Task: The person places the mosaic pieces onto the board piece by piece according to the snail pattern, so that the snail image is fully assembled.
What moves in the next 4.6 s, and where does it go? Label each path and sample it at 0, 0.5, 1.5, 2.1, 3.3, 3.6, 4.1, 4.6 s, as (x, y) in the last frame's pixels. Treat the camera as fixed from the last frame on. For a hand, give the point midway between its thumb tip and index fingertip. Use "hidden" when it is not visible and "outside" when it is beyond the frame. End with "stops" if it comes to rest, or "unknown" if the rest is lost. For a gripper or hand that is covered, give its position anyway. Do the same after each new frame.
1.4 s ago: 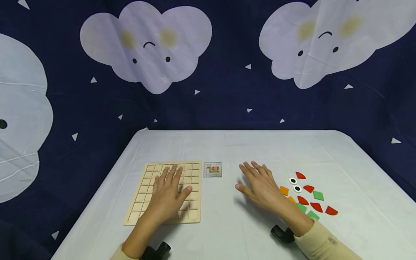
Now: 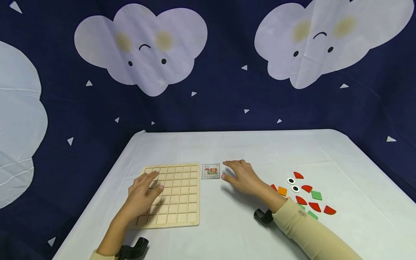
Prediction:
wooden grid board: (166, 194) (166, 194) (166, 194) (166, 194) (180, 194) (189, 194) (212, 194) (222, 194)
snail pattern card: (211, 171) (211, 171) (211, 171) (211, 171) (222, 172) (234, 172) (251, 173) (263, 172)
left hand: (161, 180) (155, 181) (148, 189) (140, 191) (150, 194) (160, 194) (182, 193) (191, 191)
right hand: (223, 170) (221, 166) (215, 162) (214, 169) (226, 173) (238, 173) (255, 175) (268, 174)

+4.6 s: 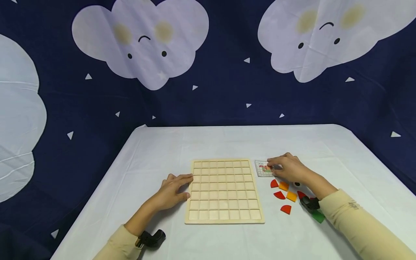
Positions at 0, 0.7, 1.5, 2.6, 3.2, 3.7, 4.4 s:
wooden grid board: (223, 189) (230, 189) stops
red quarter-circle tile: (302, 195) (302, 195) (302, 195) (302, 195) (302, 195) (302, 195) (285, 185)
left hand: (192, 186) (199, 186) stops
right hand: (270, 170) (274, 168) (275, 168) (295, 180) (302, 196) (301, 196) (285, 186)

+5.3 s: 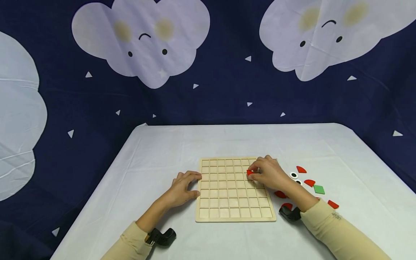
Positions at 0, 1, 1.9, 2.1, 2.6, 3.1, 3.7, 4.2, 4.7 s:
red quarter-circle tile: (280, 194) (280, 194) (280, 194) (280, 194) (280, 194) (279, 194) (278, 194) (266, 186) (251, 181)
right hand: (249, 175) (247, 177) (262, 175) (270, 180) (284, 197) (278, 198) (276, 196) (264, 189) (250, 183)

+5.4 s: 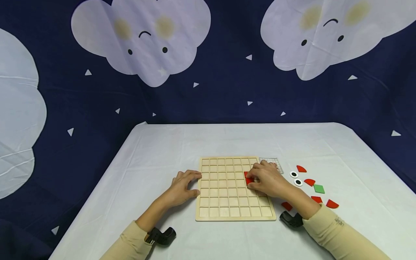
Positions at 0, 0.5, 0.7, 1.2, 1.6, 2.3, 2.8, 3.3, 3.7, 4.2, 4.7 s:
orange square tile: (291, 194) (291, 194) (291, 194) (291, 194) (291, 194) (291, 194) (292, 193) (287, 189) (260, 177) (241, 172) (240, 174)
right hand: (248, 184) (248, 184) (248, 182) (270, 175) (291, 184) (293, 196) (292, 196) (288, 190) (262, 179) (242, 174) (240, 175)

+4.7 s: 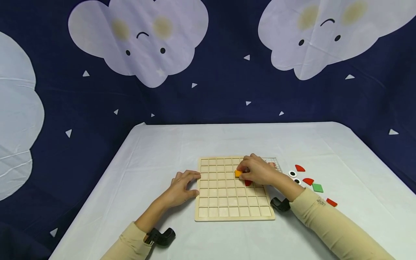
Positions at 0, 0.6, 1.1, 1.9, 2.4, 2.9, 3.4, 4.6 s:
orange square tile: (283, 184) (283, 184) (283, 184) (283, 184) (283, 184) (282, 184) (279, 183) (239, 180)
right hand: (239, 175) (238, 177) (245, 167) (280, 179) (284, 186) (283, 186) (279, 183) (240, 181)

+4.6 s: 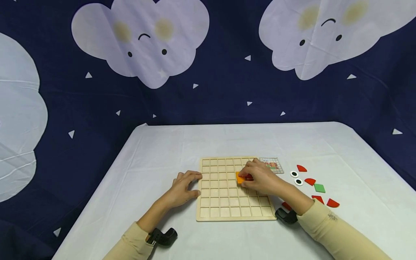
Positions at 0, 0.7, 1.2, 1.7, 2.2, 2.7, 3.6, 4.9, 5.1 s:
red quarter-circle tile: (286, 206) (286, 206) (286, 206) (286, 206) (286, 206) (288, 204) (256, 182) (232, 175) (232, 176)
right hand: (241, 181) (241, 184) (245, 181) (271, 188) (285, 204) (290, 205) (258, 183) (233, 177) (233, 178)

